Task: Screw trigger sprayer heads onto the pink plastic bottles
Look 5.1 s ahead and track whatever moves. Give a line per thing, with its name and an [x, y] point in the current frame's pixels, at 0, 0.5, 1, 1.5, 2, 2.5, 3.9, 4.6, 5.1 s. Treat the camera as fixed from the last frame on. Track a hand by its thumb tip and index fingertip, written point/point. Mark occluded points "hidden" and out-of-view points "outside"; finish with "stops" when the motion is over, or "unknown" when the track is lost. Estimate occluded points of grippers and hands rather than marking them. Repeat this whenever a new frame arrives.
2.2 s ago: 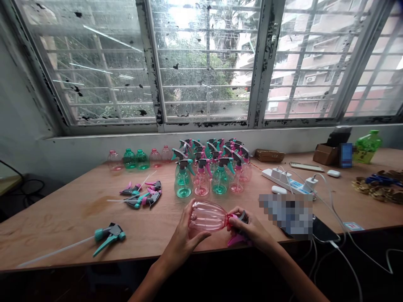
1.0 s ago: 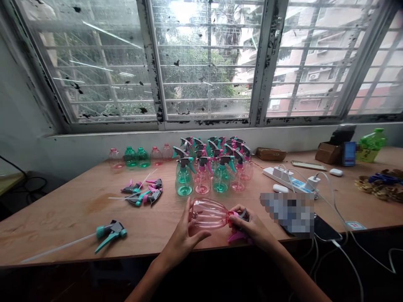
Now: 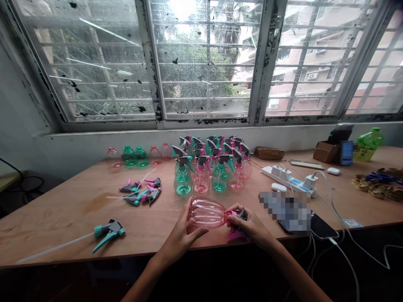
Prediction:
left hand: [205, 228]/[191, 196] [205, 229]/[191, 196] [206, 230]/[193, 194] [205, 230]/[194, 196] [205, 229]/[194, 196] [206, 232]/[193, 196] [205, 230]/[192, 196] [209, 240]/[189, 195] [208, 235]/[195, 196]

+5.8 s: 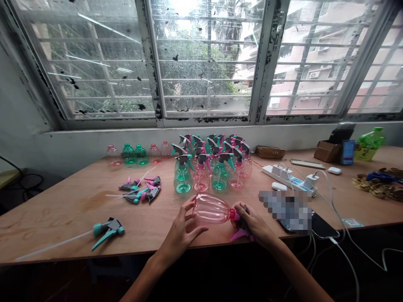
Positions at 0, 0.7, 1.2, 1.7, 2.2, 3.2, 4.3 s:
left hand: [206, 226]/[198, 203] [200, 219]/[200, 202] [200, 219]/[200, 201] [199, 219]/[200, 200] [203, 224]/[199, 199] [205, 229]/[198, 196] [198, 216]/[198, 208]

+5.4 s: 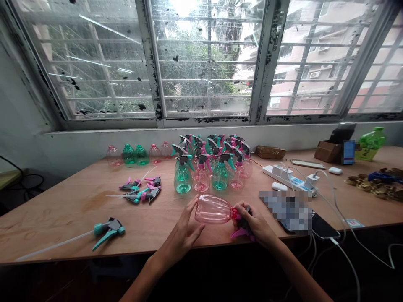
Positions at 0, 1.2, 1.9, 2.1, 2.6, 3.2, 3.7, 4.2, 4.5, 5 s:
left hand: [203, 225]/[200, 199] [202, 218]/[199, 209] [201, 220]/[201, 199] [202, 221]/[201, 199] [200, 216]/[202, 205] [203, 220]/[200, 196] [204, 222]/[202, 203] [203, 222]/[202, 202] [201, 220]/[201, 205] [199, 218]/[202, 202]

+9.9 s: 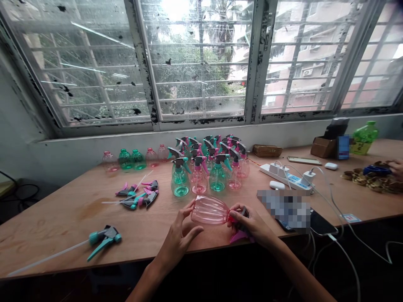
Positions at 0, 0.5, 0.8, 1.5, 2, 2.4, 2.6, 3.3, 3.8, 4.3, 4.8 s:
left hand: [201, 226]/[197, 210] [197, 223]/[197, 205] [201, 226]/[196, 204] [200, 225]/[197, 212] [198, 221]/[198, 204] [203, 229]/[196, 204] [201, 224]/[198, 205] [207, 237]/[194, 199] [206, 235]/[198, 205] [204, 232]/[195, 200] [203, 227]/[192, 201]

